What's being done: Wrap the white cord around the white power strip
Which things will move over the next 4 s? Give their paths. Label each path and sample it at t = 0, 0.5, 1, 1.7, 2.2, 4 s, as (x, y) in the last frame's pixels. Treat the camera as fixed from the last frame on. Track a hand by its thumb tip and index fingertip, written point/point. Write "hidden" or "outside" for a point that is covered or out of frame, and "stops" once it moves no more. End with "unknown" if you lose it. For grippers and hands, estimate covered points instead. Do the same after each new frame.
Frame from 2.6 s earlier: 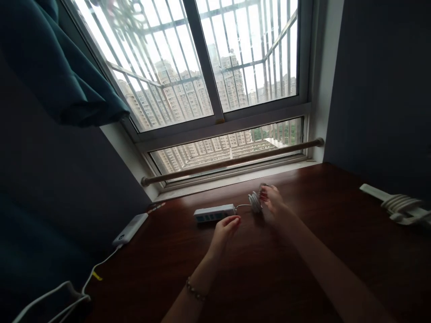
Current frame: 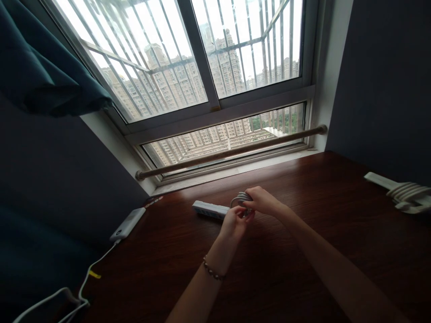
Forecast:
white power strip with cord: (212, 211) (213, 211) (212, 211) (211, 211) (210, 210) (85, 250)
left hand: (246, 209)/(243, 203) (246, 208)/(244, 203) (243, 202)/(245, 206) (238, 198)/(239, 202) (234, 192)/(245, 203) unknown
right hand: (245, 203)/(249, 204) (250, 206)/(244, 192) (251, 202)/(247, 193) (250, 201)/(250, 195) (242, 210)/(235, 205) (313, 172)/(313, 164)

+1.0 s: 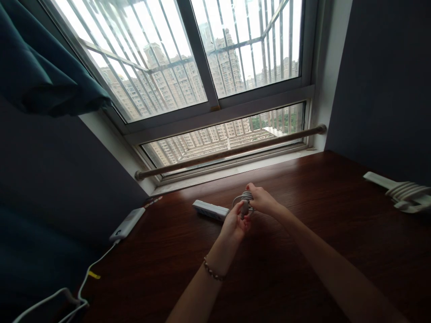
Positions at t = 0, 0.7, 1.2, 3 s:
white power strip with cord: (212, 211) (211, 211) (210, 210) (84, 250)
left hand: (243, 202)/(245, 206) (238, 198)/(239, 202) (234, 192)/(245, 203) unknown
right hand: (251, 202)/(247, 193) (250, 201)/(250, 195) (242, 209)/(235, 205) (312, 171)/(313, 163)

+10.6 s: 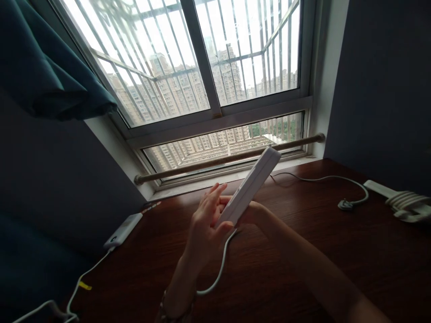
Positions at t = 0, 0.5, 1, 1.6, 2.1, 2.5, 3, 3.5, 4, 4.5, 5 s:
white power strip with cord: (248, 188) (203, 194) (199, 192) (200, 188) (202, 213) (215, 191) (246, 214) (234, 196) (208, 181) (234, 204) (266, 243)
left hand: (236, 223)/(227, 186) (228, 218)/(199, 189) (201, 204)/(152, 179) (203, 203)/(192, 189) (212, 213)/(213, 202) (208, 207)/(208, 185) (228, 225)/(246, 202) (223, 216)/(227, 189) (209, 198)/(200, 176) (226, 221)/(243, 203) (247, 256)/(269, 233)
right hand: (225, 221)/(213, 213) (236, 244)/(209, 220) (239, 173)/(229, 190) (238, 217)/(220, 207) (248, 175)/(248, 178) (226, 206)/(232, 207) (250, 194)/(252, 191) (239, 189)/(243, 192) (239, 195)/(245, 201) (243, 213)/(241, 193) (265, 232)/(239, 218)

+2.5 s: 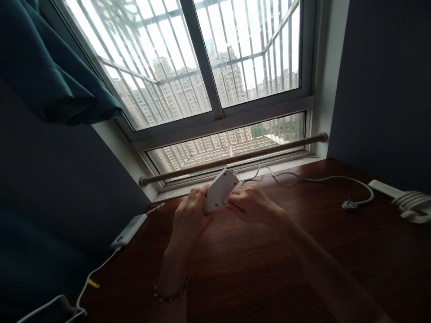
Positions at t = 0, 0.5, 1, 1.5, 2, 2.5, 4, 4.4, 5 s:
white power strip with cord: (218, 192) (248, 214) (236, 197) (211, 182) (236, 205) (268, 243) (258, 223) (232, 196) (222, 186)
left hand: (210, 208)/(211, 186) (230, 226)/(248, 202) (225, 216)/(228, 190) (212, 199)/(202, 177) (229, 221)/(245, 203) (249, 256)/(271, 234) (245, 245)/(248, 207) (230, 219)/(217, 188) (221, 202)/(211, 182)
right hand: (228, 207)/(234, 208) (252, 195)/(254, 192) (240, 189)/(245, 192) (241, 195)/(247, 202) (245, 214)/(243, 194) (266, 233)/(241, 218) (244, 199)/(250, 203) (234, 192)/(237, 203) (237, 204)/(240, 208)

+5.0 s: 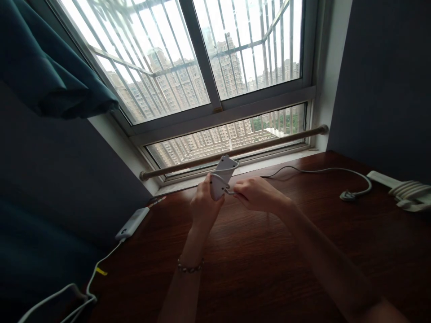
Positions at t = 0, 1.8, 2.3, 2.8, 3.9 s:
white power strip with cord: (221, 178) (243, 183) (207, 185) (217, 184) (233, 188)
left hand: (221, 193)/(210, 174) (237, 202)/(228, 178) (205, 181)/(211, 181) (223, 188)/(220, 187) unknown
right hand: (237, 195)/(240, 199) (230, 176)/(227, 186) (242, 204)/(250, 203) (241, 193)/(250, 197) (245, 189)/(260, 196)

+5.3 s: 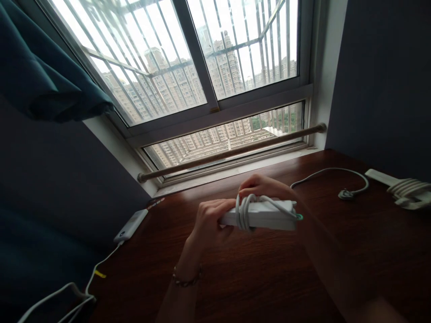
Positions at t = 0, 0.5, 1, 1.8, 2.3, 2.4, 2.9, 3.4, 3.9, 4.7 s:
white power strip with cord: (256, 215) (210, 182) (221, 189) (252, 220) (234, 182) (230, 181) (213, 179) (218, 182) (239, 197) (259, 225)
left hand: (234, 223)/(244, 204) (214, 195)/(214, 187) (226, 202)/(223, 195) (227, 223)/(239, 223) (234, 207)/(233, 193) (234, 202)/(234, 191) (220, 191)/(216, 186) (225, 194)/(221, 191) (235, 211)/(241, 199) (232, 231)/(245, 226)
right hand: (239, 195)/(242, 200) (245, 200)/(244, 193) (244, 188)/(250, 191) (240, 200)/(240, 200) (233, 184)/(237, 190) (233, 185)/(238, 191) (254, 192)/(259, 193) (246, 186)/(252, 189) (248, 195)/(252, 198) (248, 208)/(248, 208)

